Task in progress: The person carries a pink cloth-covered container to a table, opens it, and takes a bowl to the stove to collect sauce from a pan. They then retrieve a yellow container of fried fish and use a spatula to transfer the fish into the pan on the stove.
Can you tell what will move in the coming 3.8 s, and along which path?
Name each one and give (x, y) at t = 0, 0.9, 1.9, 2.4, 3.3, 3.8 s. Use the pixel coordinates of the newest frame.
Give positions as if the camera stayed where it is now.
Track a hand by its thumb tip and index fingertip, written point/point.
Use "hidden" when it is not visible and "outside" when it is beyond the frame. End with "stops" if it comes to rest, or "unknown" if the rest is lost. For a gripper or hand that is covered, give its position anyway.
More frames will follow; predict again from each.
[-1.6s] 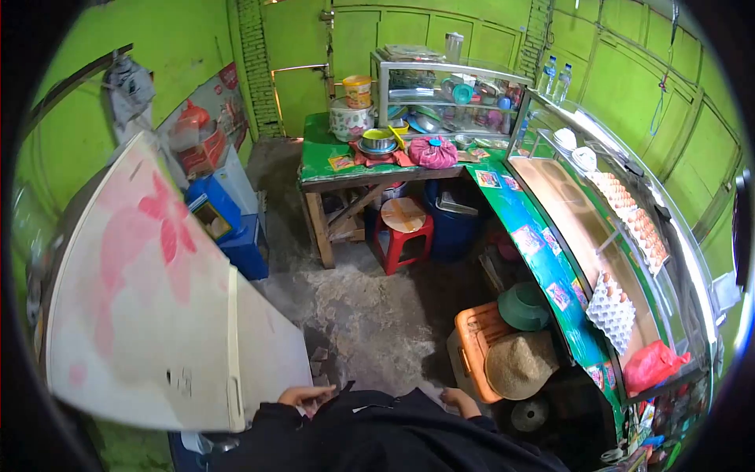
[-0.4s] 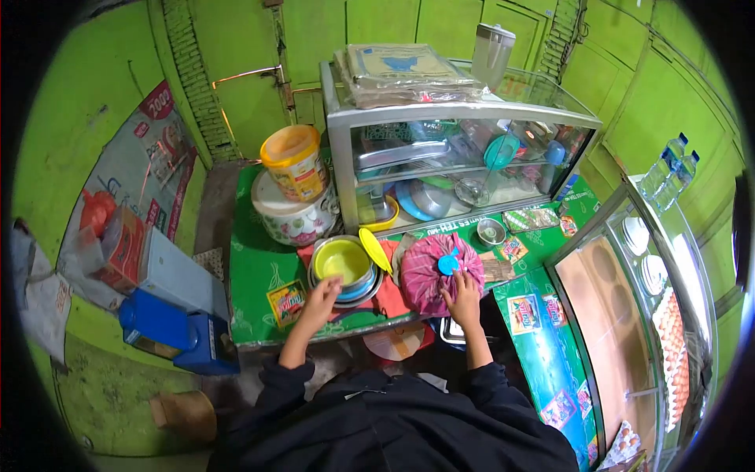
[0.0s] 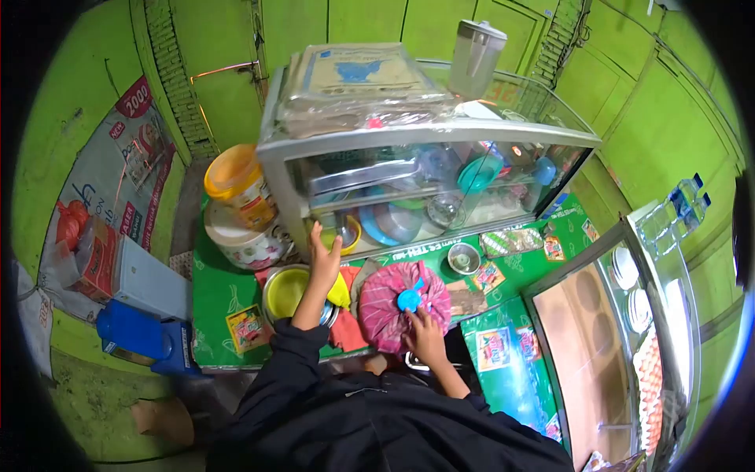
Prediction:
sliding glass cabinet door: (375, 198) (471, 185) (483, 186) stops
left hand: (338, 239)/(318, 221) (449, 222)/(420, 206) (447, 272)/(445, 261) (312, 382)/(311, 376) (311, 384)/(311, 377) (363, 342)/(365, 342)
right hand: (405, 335)/(409, 310) (422, 333)/(418, 313) (432, 280)/(431, 271) (356, 240)/(352, 235) (384, 231)/(385, 208) (384, 231)/(384, 207)

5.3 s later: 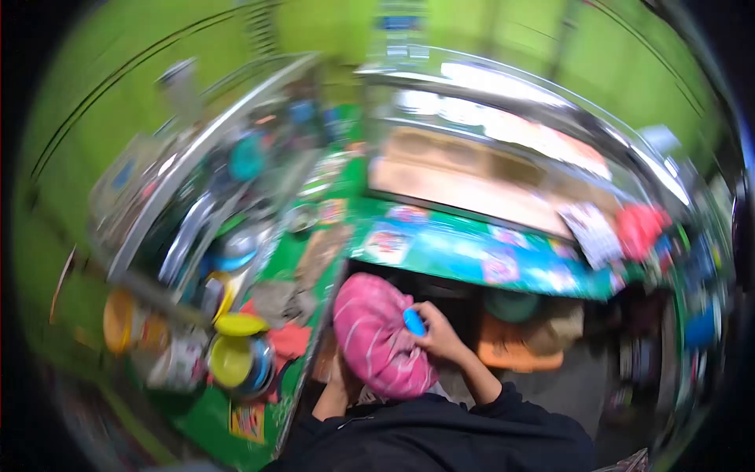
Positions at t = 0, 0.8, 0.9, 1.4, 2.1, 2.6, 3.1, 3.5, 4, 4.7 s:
pink cloth-wrapped lid with blue knob: (383, 335) (622, 413) (630, 410) (667, 369) (715, 336) (714, 321) stops
blue insulated bucket with handle: hidden (702, 328) (702, 328) (702, 328) (702, 328) (702, 328) (702, 328) (714, 316) stops
left hand: (350, 334)/(372, 323) (631, 378)/(629, 388) (644, 377)/(638, 385) (675, 347)/(672, 345) (718, 321)/(718, 314) (719, 303)/(717, 301) (702, 302)/(695, 309) (718, 302)/(716, 301) stops
right hand: (403, 335)/(410, 312) (623, 422)/(632, 422) (630, 418)/(638, 418) (672, 370)/(678, 372) unknown

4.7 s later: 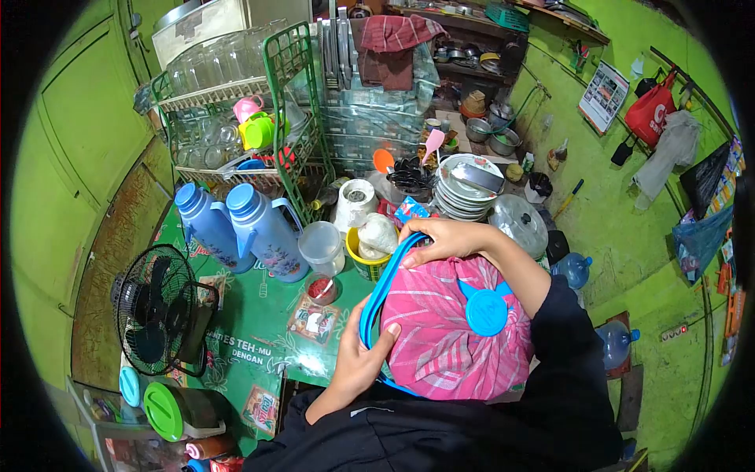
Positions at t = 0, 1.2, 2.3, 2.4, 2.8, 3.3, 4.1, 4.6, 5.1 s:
pink cloth-wrapped lid with blue knob: (458, 324) (458, 324) (456, 318) (455, 320) (428, 350) (459, 426) (563, 471) (617, 435) (620, 417)
blue insulated bucket with handle: (436, 328) (441, 338) (448, 319) (447, 319) (420, 342) (434, 415) (536, 461) (589, 434) (594, 416)
left hand: (399, 326)/(380, 296) (398, 317)/(384, 299) (444, 366)/(427, 336) (452, 365)/(432, 340) (365, 327)/(355, 330) (419, 457)/(385, 423) (580, 456)/(560, 464) (643, 409)/(636, 408) (642, 395)/(633, 395)
right hand: (407, 267)/(403, 247) (391, 312)/(400, 272) (476, 270)/(479, 251) (481, 259)/(486, 246) (480, 340)/(500, 325) outside/(516, 459) outside (624, 457)/(621, 462) (629, 432)/(627, 435)

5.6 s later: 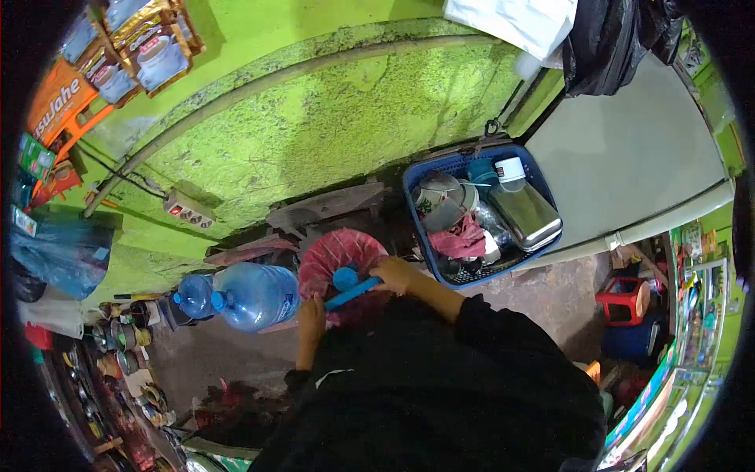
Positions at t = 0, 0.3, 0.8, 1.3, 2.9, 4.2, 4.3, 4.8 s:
pink cloth-wrapped lid with blue knob: (343, 275) (339, 248) (328, 246) stops
blue insulated bucket with handle: (348, 288) (343, 263) (332, 260) (347, 265) stops
white bowl: (436, 204) (436, 204) (436, 204) (436, 204) (433, 204) (431, 195) (434, 189) (249, 305)
left hand: (318, 298)/(319, 306) (318, 277)/(316, 265) (315, 279)/(306, 271) (329, 314)/(326, 310) unknown
right hand: (372, 292)/(374, 278) (369, 265)/(366, 254) (358, 253)/(352, 238) (388, 296)/(381, 287) (428, 213)/(433, 216) (440, 192)/(439, 192) (450, 189)/(450, 183) (253, 311)/(252, 304)

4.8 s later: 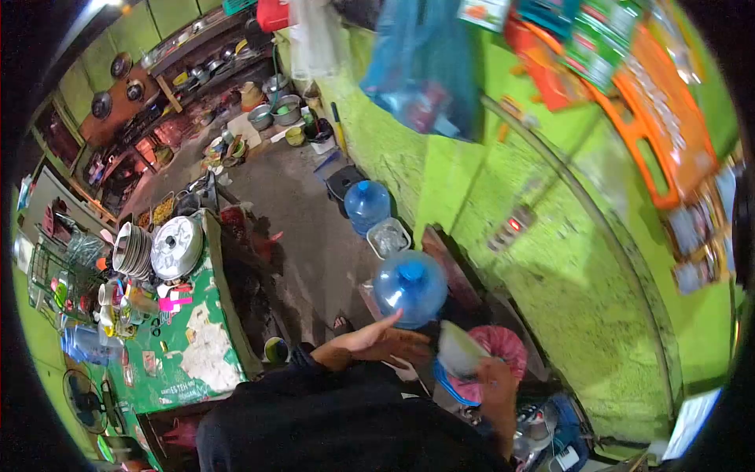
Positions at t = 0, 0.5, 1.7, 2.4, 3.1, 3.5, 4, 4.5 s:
white bowl: (462, 350) (260, 175) (169, 114) (135, 127) (118, 127) (122, 124) (125, 119) (127, 114)
left hand: (402, 323)/(420, 341) (234, 165)/(254, 172) (158, 119)/(164, 121) (126, 131)/(131, 133) (111, 129)/(116, 131) (116, 126)/(119, 128) (119, 121)/(122, 122) (122, 115)/(126, 116)
right hand: (476, 373)/(475, 364) (290, 175)/(302, 176) unknown

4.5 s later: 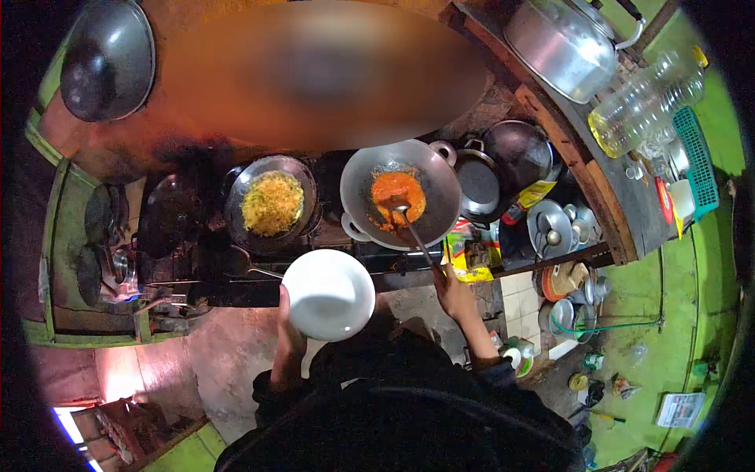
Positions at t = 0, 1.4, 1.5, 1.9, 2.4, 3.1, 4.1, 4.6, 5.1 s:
white bowl: (328, 295) (365, 290) (352, 282) (324, 267) (307, 276) (309, 288) (361, 210) (410, 174) (394, 168)
long metal spatula: (418, 240) (424, 185) (414, 205) (446, 239) (462, 213) (470, 201) (461, 194) (463, 199) (442, 194)
left hand: (279, 286)/(304, 276) (324, 309)/(330, 288) (309, 301)/(316, 281) (280, 271)/(293, 261) (266, 288)/(276, 272) (270, 308)/(278, 290) (330, 209)/(334, 206) (377, 173)/(384, 168) (359, 170)/(369, 165)
right hand: (439, 279)/(447, 265) (457, 217)/(457, 201) (442, 236)/(445, 220) (499, 279)/(496, 268) (491, 244)/(487, 235) (501, 210)/(508, 213) (506, 222)/(509, 233) (517, 248)/(527, 247) (504, 258)/(506, 241)

